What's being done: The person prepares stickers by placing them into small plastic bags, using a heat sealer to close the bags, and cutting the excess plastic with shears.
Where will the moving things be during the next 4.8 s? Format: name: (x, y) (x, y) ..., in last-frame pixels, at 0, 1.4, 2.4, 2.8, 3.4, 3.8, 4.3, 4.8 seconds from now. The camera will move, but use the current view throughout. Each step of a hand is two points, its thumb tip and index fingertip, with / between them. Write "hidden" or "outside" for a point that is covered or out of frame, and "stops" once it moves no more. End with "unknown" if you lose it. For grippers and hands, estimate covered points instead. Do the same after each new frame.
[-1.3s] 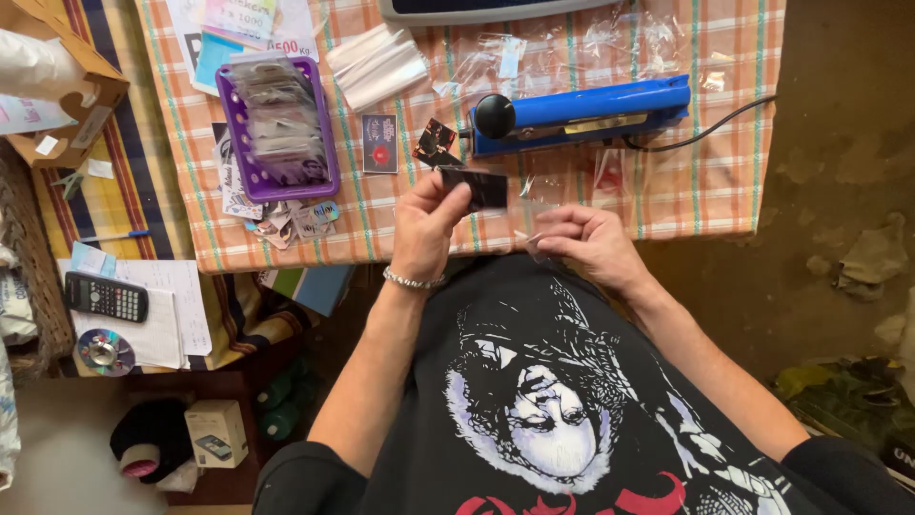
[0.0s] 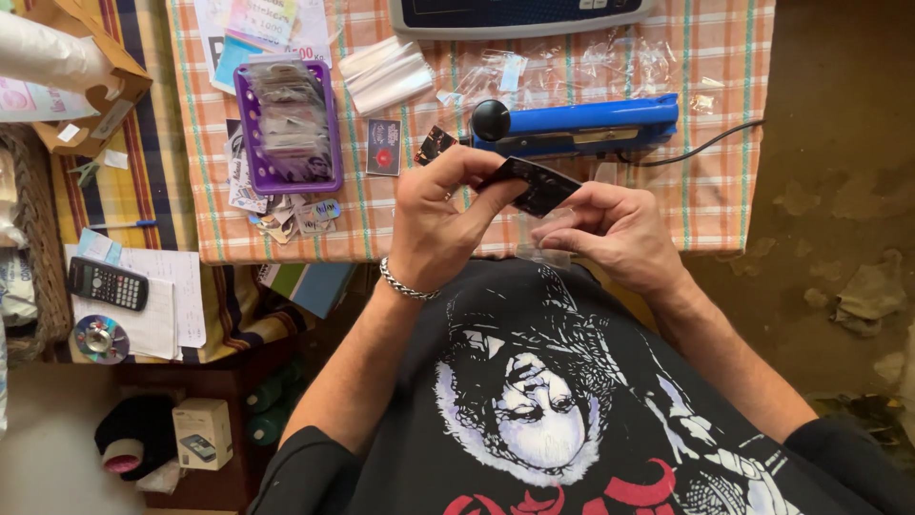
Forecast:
black rectangular sticker: (539, 186) (541, 225) (492, 210) (473, 231) (449, 214) (549, 170) stops
small clear plastic bag: (546, 240) (533, 228) (496, 197) (476, 224) (449, 210) (549, 165) stops
blue heat sealer: (578, 124) (578, 124) (578, 124) (578, 124) (578, 124) (572, 143) stops
left hand: (521, 183)/(514, 169) (534, 226)/(525, 205) (482, 210)/(480, 209) (466, 230)/(465, 214) (445, 229)/(453, 232) (537, 178)/(539, 179) stops
right hand: (542, 241)/(547, 210) (533, 187)/(524, 175) (517, 241)/(520, 204) (484, 211)/(489, 173) (496, 134)/(478, 78) (497, 140)/(478, 122) (491, 147)/(470, 130) (483, 144)/(467, 127)

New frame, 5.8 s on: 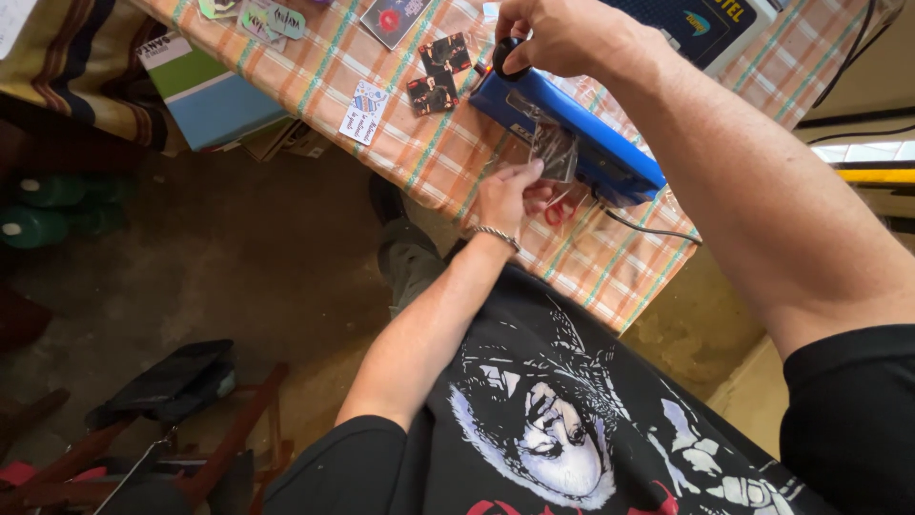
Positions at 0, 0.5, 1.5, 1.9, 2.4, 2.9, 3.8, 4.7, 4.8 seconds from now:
black rectangular sticker: (555, 157) (503, 190) (460, 223) (452, 225) (437, 220) (475, 182) outside outside outside
small clear plastic bag: (555, 152) (503, 190) (460, 223) (452, 225) (437, 220) (475, 182) outside outside outside
left hand: (543, 167)/(543, 169) (490, 206)/(493, 213) (450, 240)/(456, 246) (441, 242)/(446, 247) (428, 239)/(433, 245) (444, 174)/(447, 173) outside outside outside
right hand: (505, 69)/(503, 40) (508, 65)/(504, 44) (554, 96)/(560, 96) (546, 105)/(546, 115) (675, 72)/(677, 43) (490, 184)/(483, 180) outside outside outside

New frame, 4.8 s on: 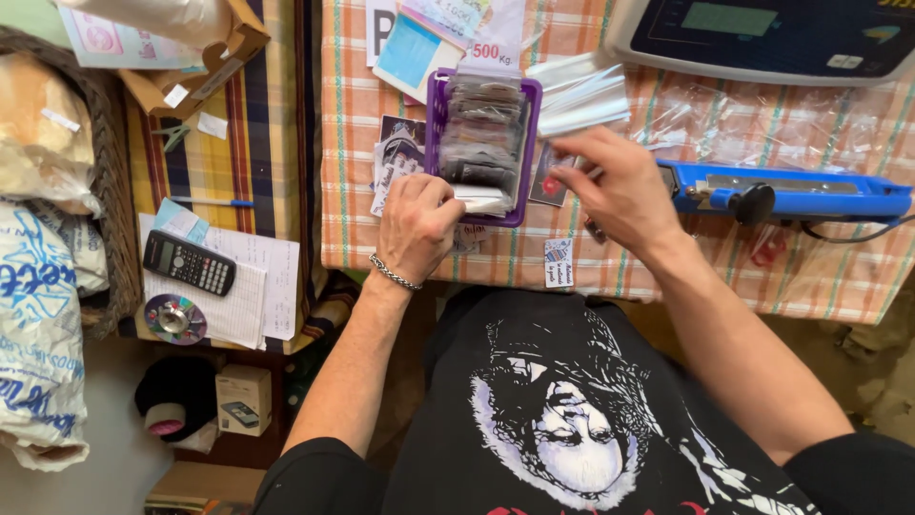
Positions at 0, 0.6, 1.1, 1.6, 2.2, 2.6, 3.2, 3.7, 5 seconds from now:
small clear plastic bag: (702, 257) (702, 257) (702, 257) (702, 257) (672, 302) (667, 307) (605, 276) (598, 272) (762, 286)
white sticker with text: (558, 262) (566, 265) (577, 262) (589, 252) (589, 252) (589, 252) (579, 249) (586, 250) hidden
left hand: (453, 199)/(453, 213) (553, 284)/(566, 225) (569, 256)/(562, 257) (701, 272)/(719, 256) (673, 275)/(672, 281) (665, 319)/(653, 307) (564, 251)/(547, 243) (580, 258)/(558, 248) (762, 283)/(736, 241)
right hand: (554, 165)/(551, 145) (640, 327)/(634, 314) (736, 295)/(743, 277) (733, 271)/(728, 270) (800, 299)/(801, 283) (688, 308)/(687, 292) (613, 281)/(607, 258) (613, 268)/(607, 251) (796, 307)/(799, 264)

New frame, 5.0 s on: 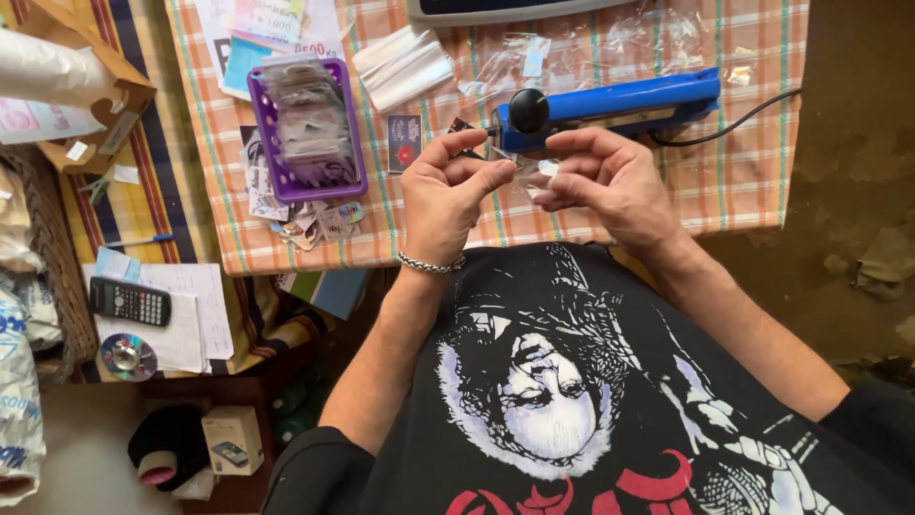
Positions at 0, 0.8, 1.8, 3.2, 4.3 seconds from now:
small clear plastic bag: (526, 172) (566, 220) (580, 210) (581, 205) (493, 230)
left hand: (509, 164)/(485, 134) (454, 116)/(437, 110) (424, 90)/(429, 102) (461, 150)/(463, 167) (437, 211)/(427, 202)
right hand: (548, 180)/(547, 141) (569, 208)/(579, 187) (593, 198)/(597, 183) (592, 179)/(598, 170) (503, 218)/(506, 210)

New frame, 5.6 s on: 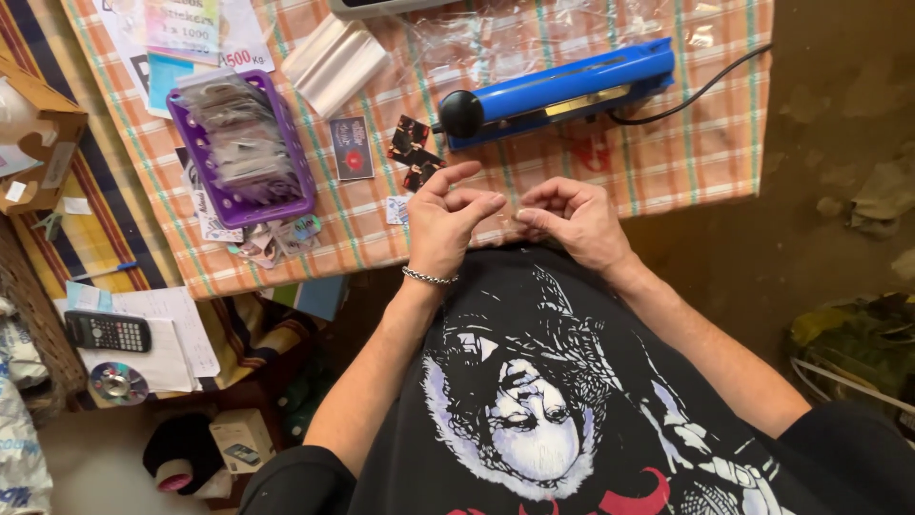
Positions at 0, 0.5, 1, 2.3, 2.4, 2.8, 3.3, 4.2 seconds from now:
small clear plastic bag: (509, 219) (541, 202) (540, 233) (489, 225) (490, 227) hidden hidden (396, 196)
red-handled scissors: (586, 149) (586, 149) (586, 149) (586, 149) (586, 149) (577, 156) (517, 215) (531, 270)
left hand: (501, 198)/(476, 164) (521, 196)/(499, 163) (533, 228)/(529, 226) (473, 212)/(472, 206) (476, 214)/(474, 209) (458, 227)/(454, 218) (376, 246)/(376, 246) (402, 220)/(392, 213)
right hand: (520, 216)/(523, 199) (556, 200)/(562, 183) (550, 197)/(546, 179) (664, 143)/(665, 138) (652, 147)/(655, 143) (575, 167)/(571, 150) (499, 224)/(498, 218) (525, 292)/(501, 286)

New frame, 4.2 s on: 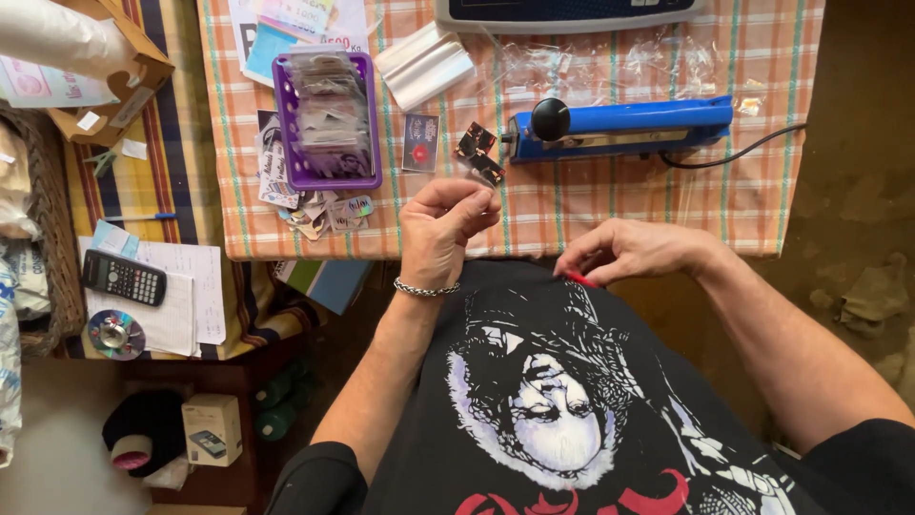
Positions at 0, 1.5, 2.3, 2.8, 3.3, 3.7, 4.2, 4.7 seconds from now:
small clear plastic bag: (483, 175) (483, 143) (495, 148) (490, 143) (492, 144) (496, 136) (499, 134) (504, 132)
red-handled scissors: (578, 276) (551, 192) (558, 212) (558, 209) (540, 210) (534, 199) (544, 189) (576, 203)
left hand: (484, 196)/(475, 190) (490, 165)/(468, 154) (509, 165)/(482, 150) (518, 173)/(488, 155) (511, 168)/(480, 150) (520, 156)/(491, 148) (526, 154)/(496, 145) (526, 153)/(497, 140)
right hand: (580, 288)/(555, 280) (548, 215)/(531, 214) (594, 235)/(532, 248) (595, 227)/(530, 242) (522, 250)/(519, 216) (507, 227)/(516, 204) (516, 210)/(528, 203) (608, 240)/(546, 243)

